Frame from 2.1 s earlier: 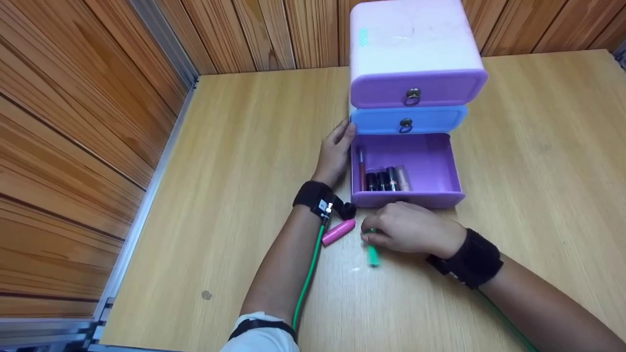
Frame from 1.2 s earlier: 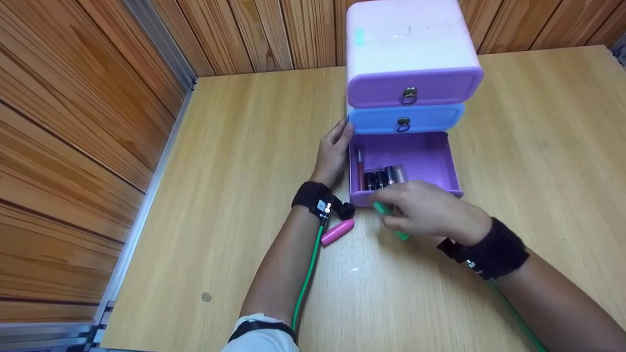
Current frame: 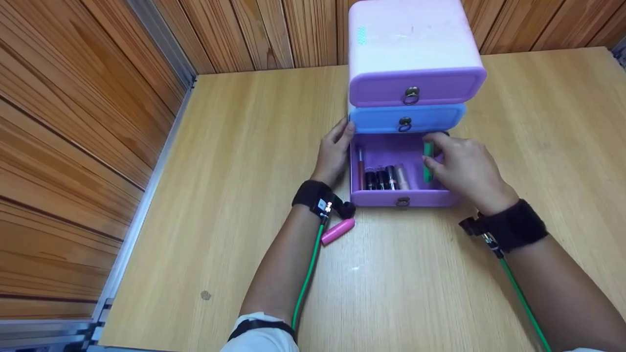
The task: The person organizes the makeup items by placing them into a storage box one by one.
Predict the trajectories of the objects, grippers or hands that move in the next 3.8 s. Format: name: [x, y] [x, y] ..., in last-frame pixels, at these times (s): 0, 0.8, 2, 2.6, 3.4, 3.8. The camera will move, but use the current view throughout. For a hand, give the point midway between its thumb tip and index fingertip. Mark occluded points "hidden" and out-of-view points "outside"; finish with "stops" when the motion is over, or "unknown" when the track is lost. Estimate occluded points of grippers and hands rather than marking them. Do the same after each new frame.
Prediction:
green lip balm tube: [427, 162] [420, 177] [411, 179] [410, 178] stops
right hand: [428, 150] [419, 170] [418, 173] [420, 173] [400, 173] [369, 211]

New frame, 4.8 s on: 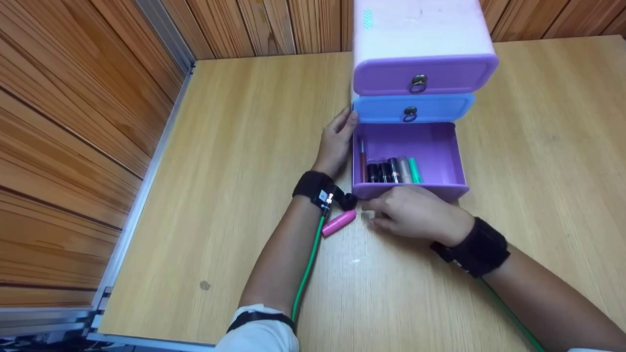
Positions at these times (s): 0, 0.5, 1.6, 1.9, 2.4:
pink lip balm tube: [339, 223] [339, 223] [338, 224] [340, 226] [352, 222]
right hand: [372, 220] [373, 227] [356, 224] [360, 229] [368, 218]

